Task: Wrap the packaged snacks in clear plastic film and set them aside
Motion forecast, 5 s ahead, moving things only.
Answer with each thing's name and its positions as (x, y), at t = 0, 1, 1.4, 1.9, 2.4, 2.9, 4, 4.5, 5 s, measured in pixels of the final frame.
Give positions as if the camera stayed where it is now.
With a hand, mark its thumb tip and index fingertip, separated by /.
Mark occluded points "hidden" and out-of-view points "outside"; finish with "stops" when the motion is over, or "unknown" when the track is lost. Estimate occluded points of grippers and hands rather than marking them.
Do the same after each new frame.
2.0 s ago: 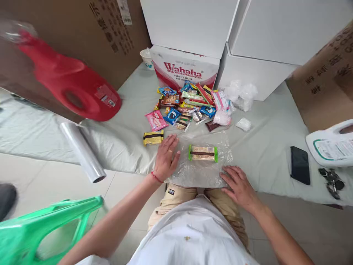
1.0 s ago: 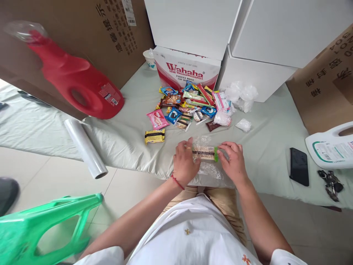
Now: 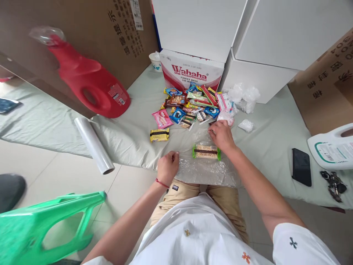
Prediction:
clear plastic film sheet: (204, 158) (207, 161) (214, 162) (203, 159) (206, 151) (206, 149) (202, 148) (200, 145) (205, 145)
left hand: (177, 153)/(176, 162) (190, 160)/(194, 143) (209, 152)/(212, 142) (179, 137)/(178, 140) (199, 160)/(198, 142) (182, 146)/(182, 151) (176, 142)/(175, 147) (195, 168)/(200, 163) (202, 152)/(204, 142)
right hand: (211, 131)/(208, 131) (220, 181)/(225, 168) (215, 183)/(218, 173) (229, 164)/(225, 162) (225, 150)/(221, 150) (226, 143)/(225, 142) (225, 140)/(224, 139) (220, 140)/(219, 139) (227, 152)/(230, 141)

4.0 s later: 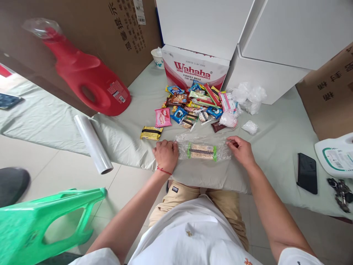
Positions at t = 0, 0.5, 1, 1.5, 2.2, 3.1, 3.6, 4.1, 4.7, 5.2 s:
green-ended cracker packet: (202, 152) (202, 152) (202, 152) (203, 148) (190, 151) (200, 155) (199, 156) (199, 154) (192, 151) (199, 157)
clear plastic film sheet: (202, 149) (201, 146) (206, 147) (204, 145) (202, 148) (203, 151) (204, 153) (211, 154) (216, 156) (210, 156)
left hand: (176, 143)/(175, 147) (194, 171)/(200, 167) (202, 154)/(205, 144) (199, 150)/(201, 142) (188, 149)/(179, 137) (182, 146)/(180, 147) (183, 146)/(177, 142) (191, 150)/(191, 151) (201, 164)/(200, 159) (197, 151)/(201, 144)
right hand: (227, 142)/(226, 141) (222, 142)/(221, 141) (229, 155)/(232, 143) (202, 132)/(201, 122) (202, 156)/(192, 152) (220, 154)/(220, 140) (230, 164)/(224, 157) (199, 162)/(191, 153) (195, 159)/(188, 151) (199, 155)/(196, 144)

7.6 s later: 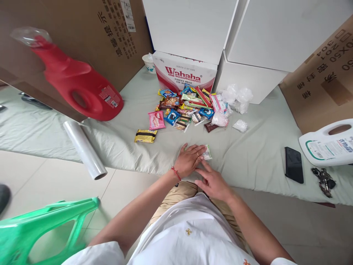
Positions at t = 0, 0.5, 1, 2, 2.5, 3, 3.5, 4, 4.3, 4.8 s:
green-ended cracker packet: (204, 153) (200, 155) (196, 157) (196, 156) (193, 168) (201, 164) (245, 128) (271, 107) stops
clear plastic film sheet: (205, 153) (200, 155) (196, 157) (196, 156) (193, 168) (200, 166) (244, 129) (271, 107) stops
clear plastic film sheet: (220, 119) (220, 119) (220, 119) (220, 119) (220, 119) (220, 119) (220, 119) (220, 119) (216, 121) (213, 132)
left hand: (202, 157)/(207, 149) (203, 163)/(202, 148) (198, 162)/(200, 147) (197, 165)/(195, 146) (193, 158)/(199, 144) (199, 151)/(200, 142) (166, 153)/(168, 152) (168, 154)/(171, 153) (167, 154)/(170, 154) (211, 133)/(210, 132)
right hand: (197, 179)/(194, 171) (202, 160)/(201, 147) (198, 161)/(195, 147) (198, 160)/(197, 148) (201, 161)/(189, 171) (205, 168)/(201, 165) unknown

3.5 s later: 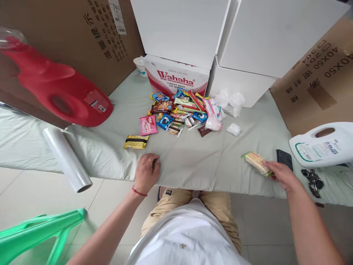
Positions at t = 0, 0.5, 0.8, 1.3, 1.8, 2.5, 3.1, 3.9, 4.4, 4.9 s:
green-ended cracker packet: (236, 135) (263, 112) stops
clear plastic film sheet: (236, 135) (263, 112) stops
clear plastic film sheet: (213, 124) (213, 124) (209, 125) (206, 137) (205, 137) (204, 139) (205, 150) (202, 148) (198, 142) (210, 144)
left hand: (158, 161)/(160, 159) (160, 162)/(163, 160) (159, 162)/(162, 161) (204, 139)/(203, 137) (198, 135)/(195, 137) (198, 138)/(194, 140) (196, 130)/(199, 141) (199, 134)/(198, 138) (189, 126)/(188, 131) (201, 138)/(200, 139)

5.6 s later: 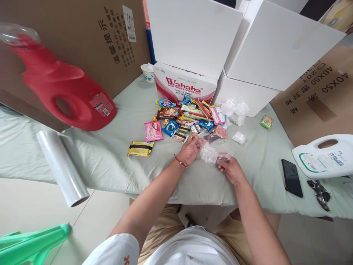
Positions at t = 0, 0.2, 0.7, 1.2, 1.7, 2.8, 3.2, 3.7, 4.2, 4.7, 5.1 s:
clear plastic film sheet: (209, 153) (212, 143) (214, 154) (227, 155) (221, 158) (220, 174) (230, 167) (222, 158) (221, 170) (220, 173) (216, 175)
left hand: (199, 135)/(196, 138) (199, 135)/(196, 138) (198, 134)/(194, 138) (207, 142)/(202, 145) (202, 138)/(198, 141) (207, 144)/(209, 150) (203, 138)/(204, 146) (212, 145)/(208, 150) (200, 141)/(195, 147) (210, 151)/(209, 150) (199, 145)/(198, 150)
right hand: (216, 161)/(217, 156) (210, 156)/(214, 148) (226, 160)/(227, 162) (258, 163)/(259, 166) (250, 171)/(252, 173) (226, 159)/(227, 160) (245, 152)/(246, 157) (251, 150)/(238, 151) (241, 170)/(245, 172) (239, 177)/(241, 178) (244, 186)/(245, 188)

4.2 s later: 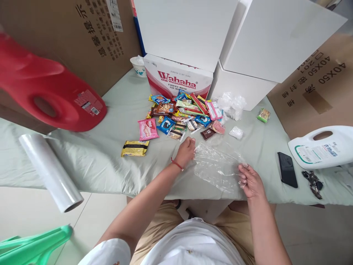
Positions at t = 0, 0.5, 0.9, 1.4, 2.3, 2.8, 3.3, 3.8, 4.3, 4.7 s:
clear plastic film sheet: (218, 166) (218, 169) (214, 172) (218, 176) (213, 173) (210, 167) (207, 165) (212, 169) (208, 169) (209, 168)
left hand: (197, 138)/(192, 145) (207, 147)/(206, 146) (196, 142)/(195, 147) (194, 147)/(192, 156) (183, 138)/(179, 133) (199, 165)/(201, 154) (193, 162)/(193, 150) (194, 156)/(190, 146) (189, 161)/(193, 149) (190, 161)/(193, 149)
right hand: (238, 166)/(243, 167) (237, 172)/(239, 173) (242, 181)/(242, 182) (250, 175)/(250, 176) (247, 164)/(247, 165) (231, 146)/(232, 144) (223, 169)/(220, 161) (239, 212)/(233, 199) (232, 159)/(227, 154) (215, 131)/(219, 126)

